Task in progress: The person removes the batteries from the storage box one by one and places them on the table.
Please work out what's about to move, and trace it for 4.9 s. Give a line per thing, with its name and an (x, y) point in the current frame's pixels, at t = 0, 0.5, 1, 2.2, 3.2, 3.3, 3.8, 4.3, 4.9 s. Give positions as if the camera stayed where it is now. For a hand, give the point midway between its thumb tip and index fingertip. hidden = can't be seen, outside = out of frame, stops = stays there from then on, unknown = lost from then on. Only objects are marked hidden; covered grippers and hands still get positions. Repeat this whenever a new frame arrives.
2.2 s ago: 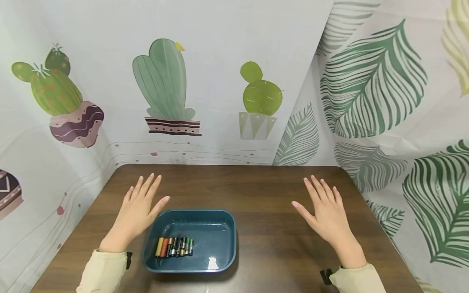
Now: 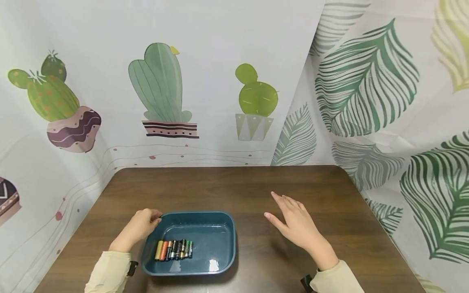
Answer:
right hand: (270, 205) (265, 205) (248, 203) (193, 220) (178, 234) (179, 236) (185, 243) (191, 247) (191, 248)

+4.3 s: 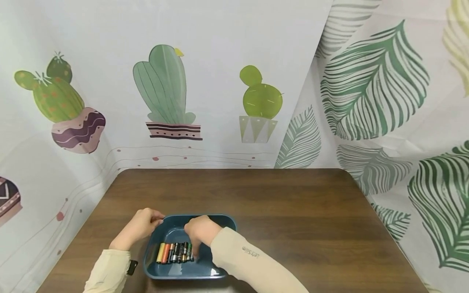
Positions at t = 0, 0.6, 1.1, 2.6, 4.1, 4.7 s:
green battery: (193, 253) (193, 253) (193, 253) hidden (225, 225) (250, 224)
right hand: (194, 250) (193, 251) (196, 253) (192, 251) (225, 228) (251, 227)

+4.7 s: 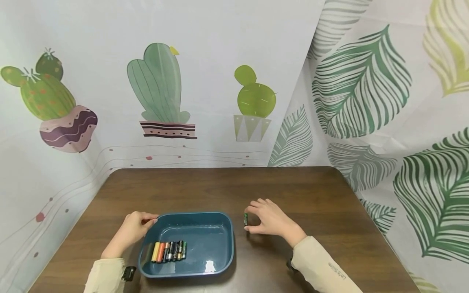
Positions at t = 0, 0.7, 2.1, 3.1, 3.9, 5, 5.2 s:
green battery: (245, 220) (244, 231) stops
right hand: (246, 223) (245, 234) (243, 229) (223, 211) (197, 211) (173, 228) (171, 231)

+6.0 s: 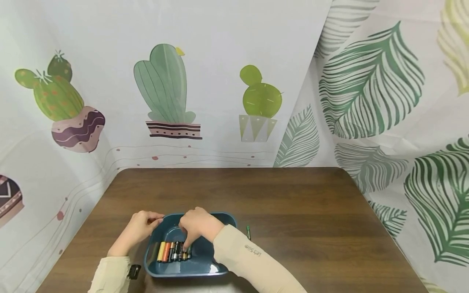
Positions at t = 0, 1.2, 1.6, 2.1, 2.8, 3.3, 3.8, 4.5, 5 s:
green and silver battery: (189, 252) hidden hidden hidden (193, 235) (199, 236) (212, 229) (234, 222) (249, 222)
right hand: (186, 245) (186, 250) (188, 249) (189, 246) (191, 239) (199, 242) (212, 233) (235, 225) (251, 224)

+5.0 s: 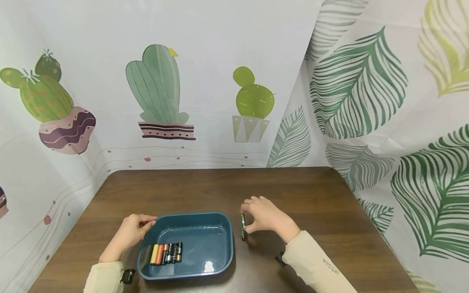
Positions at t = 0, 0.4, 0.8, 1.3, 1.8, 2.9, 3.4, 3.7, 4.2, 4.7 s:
green and silver battery: (243, 221) (247, 231) stops
right hand: (245, 224) (250, 232) (249, 235) (248, 235) (250, 235) (247, 232) (230, 217) (217, 218) (198, 222) (183, 231)

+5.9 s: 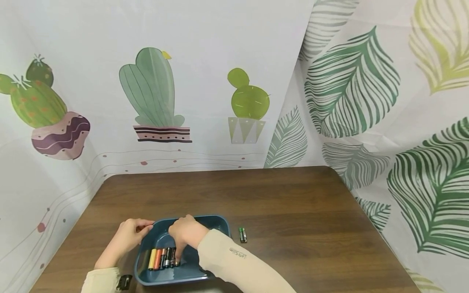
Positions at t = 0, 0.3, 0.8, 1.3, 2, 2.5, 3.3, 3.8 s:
black and gold battery: (177, 259) (177, 259) (177, 259) hidden hidden hidden (184, 242) (193, 240)
right hand: (175, 252) (174, 254) (174, 255) (175, 257) (175, 257) (178, 253) (184, 249) (194, 245)

